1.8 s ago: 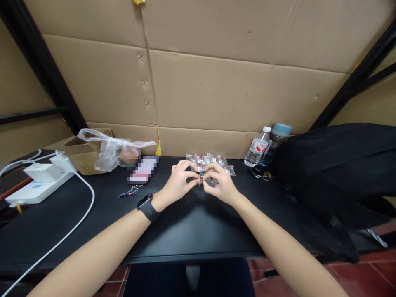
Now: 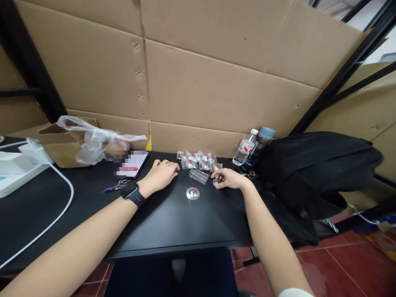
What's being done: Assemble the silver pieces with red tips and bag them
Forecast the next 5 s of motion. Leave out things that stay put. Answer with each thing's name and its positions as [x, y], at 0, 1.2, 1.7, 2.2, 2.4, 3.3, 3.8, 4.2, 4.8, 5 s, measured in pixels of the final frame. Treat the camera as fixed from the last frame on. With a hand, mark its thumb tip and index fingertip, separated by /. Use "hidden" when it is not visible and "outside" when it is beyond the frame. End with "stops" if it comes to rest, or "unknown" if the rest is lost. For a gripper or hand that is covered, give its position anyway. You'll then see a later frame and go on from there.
silver disc with red tip: [193, 194] [193, 194] [193, 194] [193, 194] [193, 194] [193, 194] [193, 194] [192, 192] [191, 171] [193, 168]
silver disc with red tip: [217, 181] [216, 178] [193, 169] [191, 170] [192, 172] [194, 172] [197, 180] [207, 193] [203, 171] [198, 168]
left hand: [175, 172]/[175, 173] [183, 176]/[185, 178] [190, 172]/[190, 173] [188, 172]/[190, 171] [188, 173]/[190, 173] [195, 178]/[195, 166] [195, 191]/[194, 177] [194, 191]/[194, 195] [189, 174]/[189, 176] [191, 171]/[190, 172]
right hand: [216, 188]/[211, 179] [218, 184]/[213, 176] [193, 180]/[193, 166] [191, 180]/[194, 172] [191, 180]/[194, 174] [196, 175]/[196, 177] [205, 178]/[205, 180] [213, 191]/[211, 191] [206, 172]/[206, 173] [201, 170]/[200, 171]

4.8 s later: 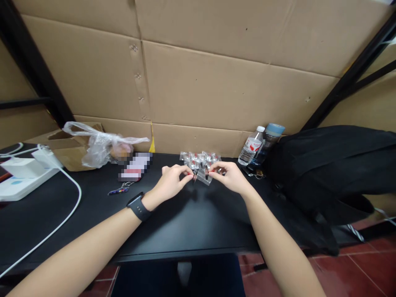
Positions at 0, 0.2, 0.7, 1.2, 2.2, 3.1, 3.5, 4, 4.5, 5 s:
silver disc with red tip: [194, 173] [195, 170] [195, 173] [213, 165] [216, 192] [202, 186] [198, 188] [198, 180] stops
silver disc with red tip: [207, 172] [201, 170] [197, 173] [215, 165] [217, 192] [204, 186] [200, 188] [199, 180] stops
small clear plastic bag: [204, 178] [204, 178] [204, 178] [204, 178] [201, 182] [199, 183] [199, 188] [198, 184] [197, 181] [196, 182]
left hand: [192, 176]/[193, 178] [193, 173]/[193, 174] [193, 173]/[194, 174] [195, 182]/[196, 167] [199, 206]/[208, 197] [199, 208]/[208, 198] [194, 206]/[203, 202] [193, 184]/[192, 185] [188, 183]/[188, 169] [193, 185]/[193, 183]
right hand: [209, 174]/[209, 175] [204, 172]/[204, 173] [200, 175]/[196, 164] [205, 171]/[206, 160] [217, 203]/[218, 194] [208, 189]/[208, 182] [201, 183]/[202, 175] [204, 185]/[204, 184] [203, 182]/[204, 173] [200, 184]/[199, 182]

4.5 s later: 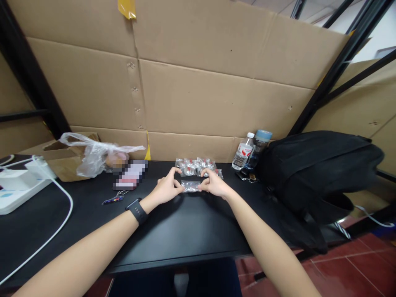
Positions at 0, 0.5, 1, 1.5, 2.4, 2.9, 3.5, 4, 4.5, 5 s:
silver disc with red tip: [191, 187] [191, 186] [191, 185] [191, 184] [195, 172] stops
silver disc with red tip: [192, 187] [192, 186] [192, 185] [192, 184] [196, 172] stops
small clear plastic bag: [191, 186] [191, 187] [190, 185] [191, 185] [194, 173] stops
left hand: [183, 189]/[182, 176] [188, 191]/[188, 189] [183, 184]/[184, 186] [183, 185]/[183, 186] [180, 187]/[176, 174] stops
right hand: [197, 188]/[198, 178] [195, 189]/[194, 188] [195, 184]/[193, 184] [196, 187]/[195, 179] [215, 189]/[221, 174] [214, 189]/[222, 174] [201, 186]/[208, 170] [217, 178]/[214, 168] [221, 172]/[219, 169] [223, 170]/[221, 172]

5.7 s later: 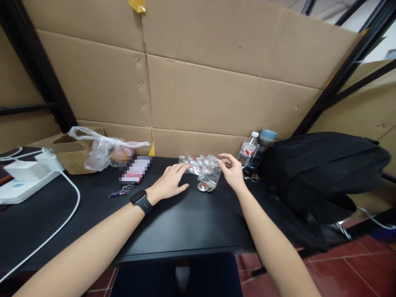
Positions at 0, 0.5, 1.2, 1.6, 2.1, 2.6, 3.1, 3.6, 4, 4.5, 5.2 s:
silver disc with red tip: hidden hidden hidden hidden [204, 180] [205, 184] [199, 199] stops
silver disc with red tip: hidden hidden hidden hidden [204, 180] [206, 184] [204, 181] [204, 199] stops
small clear plastic bag: [199, 170] [199, 170] [199, 170] [200, 169] [204, 182] [205, 182] [206, 172] [186, 158] [167, 159] stops
small clear plastic bag: [211, 172] [197, 166] [167, 159] [167, 159] [167, 159] [167, 159] [167, 159] [167, 159] hidden hidden hidden
small clear plastic bag: [208, 169] [208, 169] [208, 169] [208, 169] [208, 169] [208, 169] [208, 169] [208, 169] [209, 169] [205, 172] [209, 184]
left hand: [188, 184]/[193, 167] [186, 173]/[191, 173] [177, 173]/[179, 167] [184, 178]/[186, 175] [195, 189]/[200, 185] [195, 196]/[200, 191] [195, 200]/[201, 177] [179, 168]/[184, 167] [173, 168]/[170, 163] [192, 179]/[195, 169] [198, 189]/[199, 193]
right hand: [218, 162]/[219, 157] [212, 162]/[211, 160] [201, 174]/[199, 169] [202, 169]/[201, 170] [206, 174]/[202, 173] [208, 172]/[205, 168] [215, 162]/[214, 159] [209, 165]/[208, 164] [212, 177]/[207, 170] [207, 173]/[209, 169] [210, 174]/[211, 168]

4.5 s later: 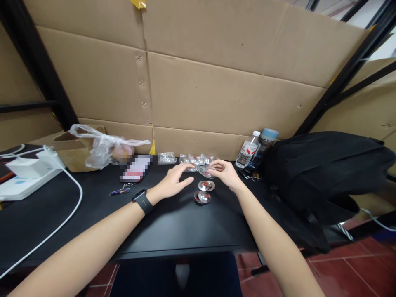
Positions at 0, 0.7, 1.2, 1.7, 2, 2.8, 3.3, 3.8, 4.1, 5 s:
small clear plastic bag: [206, 171] [209, 182] [210, 171] [190, 163] [168, 158] stops
small clear plastic bag: [191, 167] [191, 167] [191, 167] [191, 167] [191, 167] [208, 170] [210, 172] [211, 179] [213, 177] [211, 166]
left hand: [192, 178]/[195, 168] [198, 188]/[200, 192] [195, 185]/[200, 169] [183, 168]/[187, 170] [166, 164]/[170, 163] [170, 166]/[171, 156] [194, 181]/[202, 172] [197, 194]/[201, 191] [197, 192]/[201, 191] [191, 179]/[191, 169]
right hand: [208, 172]/[210, 168] [210, 173]/[211, 167] [219, 157]/[221, 157] [210, 163]/[207, 161] [197, 169]/[192, 168] [210, 175]/[208, 172] [213, 166]/[210, 168] [213, 171]/[212, 165] [217, 165]/[216, 163] [219, 161]/[219, 160]

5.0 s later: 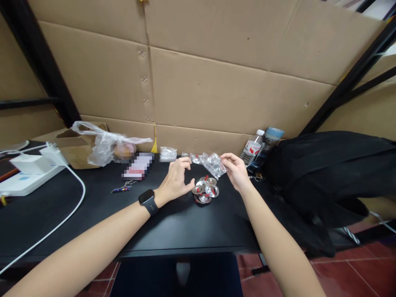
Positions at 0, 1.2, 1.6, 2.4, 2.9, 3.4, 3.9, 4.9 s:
small clear plastic bag: [213, 165] [198, 164] [168, 148] [170, 153] stops
small clear plastic bag: [214, 159] [214, 159] [214, 159] [208, 159] [212, 159] [207, 174] [207, 168] [201, 167]
left hand: [193, 178]/[193, 168] [194, 175]/[197, 177] [165, 154]/[170, 152] [169, 162]/[172, 154] [175, 162]/[179, 157] [199, 181]/[201, 167] [196, 172]/[196, 168] [195, 177]/[196, 182]
right hand: [222, 160]/[222, 159] [207, 169]/[212, 159] [217, 165]/[216, 161] [212, 162]/[209, 158] [216, 154]/[211, 154] [209, 168]/[206, 165] [213, 159]/[213, 152] [208, 162]/[209, 163]

